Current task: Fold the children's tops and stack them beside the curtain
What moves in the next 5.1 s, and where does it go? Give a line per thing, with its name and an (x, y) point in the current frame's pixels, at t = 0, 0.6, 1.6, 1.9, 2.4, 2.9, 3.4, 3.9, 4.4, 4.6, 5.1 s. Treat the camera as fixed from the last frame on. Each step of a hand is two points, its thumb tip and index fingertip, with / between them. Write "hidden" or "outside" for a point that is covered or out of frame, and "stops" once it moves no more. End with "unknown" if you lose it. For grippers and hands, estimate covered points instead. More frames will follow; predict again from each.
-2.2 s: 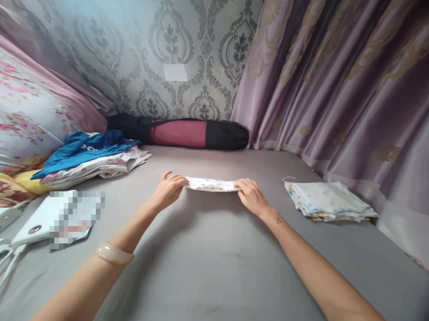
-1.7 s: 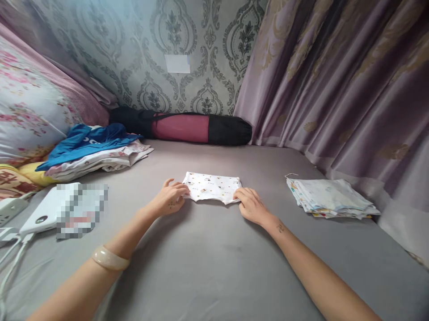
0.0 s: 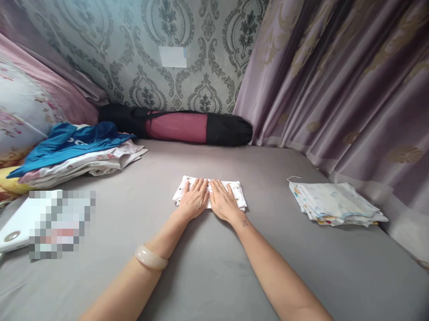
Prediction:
left hand: (207, 192)/(208, 182) (207, 192)/(202, 181) (190, 187)/(187, 178) (187, 184)/(185, 178) (184, 183)/(182, 184) (175, 177)/(177, 179) (168, 175)/(169, 176) stops
right hand: (211, 193)/(210, 181) (215, 193)/(218, 183) (228, 192)/(235, 183) (230, 190)/(235, 179) (228, 191)/(234, 182) (213, 190)/(218, 181) (211, 190)/(215, 181) (198, 190)/(203, 179) (195, 189)/(200, 179) (188, 190)/(193, 179) (187, 191)/(193, 180)

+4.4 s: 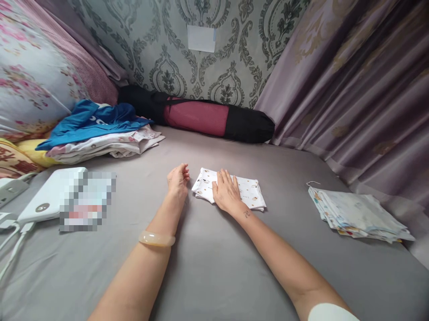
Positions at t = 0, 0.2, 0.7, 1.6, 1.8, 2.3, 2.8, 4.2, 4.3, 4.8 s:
right hand: (215, 183)/(218, 173) (207, 183)/(212, 172) (206, 184)/(211, 173) (195, 180)/(204, 169) (193, 176)/(202, 167) (190, 179)/(198, 169) (199, 179)/(206, 169) (214, 186)/(215, 175) (215, 186)/(216, 175) (228, 189)/(233, 179)

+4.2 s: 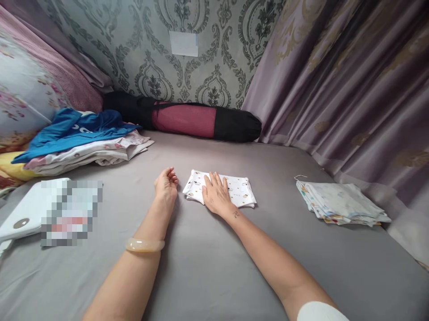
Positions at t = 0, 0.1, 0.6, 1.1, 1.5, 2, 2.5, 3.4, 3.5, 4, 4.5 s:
left hand: (174, 167)/(171, 169) (173, 168)/(172, 169) (174, 169)/(172, 169) (174, 169)/(173, 169) (174, 169)/(174, 169) (175, 170)/(173, 170) (174, 169)/(173, 170) (193, 170)/(192, 171) (193, 170)/(192, 171) (190, 170)/(188, 171) (188, 174)/(187, 175)
right hand: (204, 187)/(205, 176) (205, 187)/(207, 175) (219, 188)/(224, 178) (222, 187)/(225, 178) (219, 187)/(221, 177) (223, 185)/(226, 176) (225, 187)/(228, 178) unknown

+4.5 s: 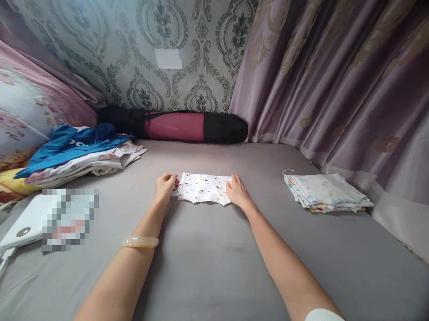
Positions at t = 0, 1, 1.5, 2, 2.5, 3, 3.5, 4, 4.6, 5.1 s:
white patterned children's top: (207, 188) (210, 189) (210, 189) (213, 188) (261, 182) (323, 178) (343, 183) (342, 186) (323, 190) (322, 190)
left hand: (178, 176)/(177, 177) (187, 182)/(174, 187) (189, 181)/(176, 185) (194, 178)/(179, 179) (240, 176)/(226, 175) (302, 175)/(287, 175) (325, 183)/(309, 183) (322, 186)/(308, 187) unknown
right hand: (228, 182)/(232, 175) (238, 184)/(240, 186) (237, 189)/(242, 191) (240, 189)/(244, 189) (288, 183)/(289, 182) (345, 176)/(345, 174) (355, 178)/(357, 177) (353, 182)/(356, 180) (348, 187)/(352, 181) (341, 177)/(333, 176)

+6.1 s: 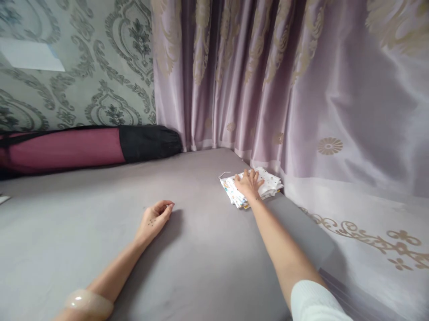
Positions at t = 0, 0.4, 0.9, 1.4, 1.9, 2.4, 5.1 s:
left hand: (174, 205)/(174, 207) (174, 205)/(174, 207) (173, 205)/(175, 207) (172, 205)/(176, 208) (172, 205)/(178, 203) (163, 207)/(167, 204) unknown
right hand: (238, 174)/(246, 170) (238, 176)/(245, 171) (230, 186)/(232, 177) (229, 188)/(230, 177) (215, 193)/(218, 182) (177, 209)/(180, 200) (177, 212)/(180, 203)

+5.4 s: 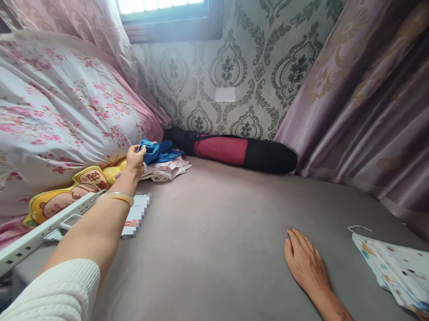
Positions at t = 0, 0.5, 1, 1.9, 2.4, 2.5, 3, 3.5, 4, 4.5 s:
blue Pepsi T-shirt: (158, 151) (181, 157) (212, 181) (257, 220) (258, 230) (258, 231) (258, 232) (257, 233) (260, 235) (260, 231)
left hand: (146, 148)/(142, 146) (175, 147)/(172, 147) (213, 159)/(209, 156) (250, 178)/(247, 178) (261, 203)/(260, 194) (261, 206)/(260, 198) (261, 208)/(271, 206) (275, 207)/(274, 210) (282, 208)/(271, 216) (241, 205)/(238, 201)
right hand: (289, 241)/(288, 231) (289, 241)/(288, 231) (289, 241)/(287, 231) (291, 205)/(285, 209) (288, 210)/(288, 218) (287, 211)/(286, 218) (288, 212)/(286, 218) (288, 216)/(284, 222) (282, 214)/(276, 216) (294, 209)/(290, 214)

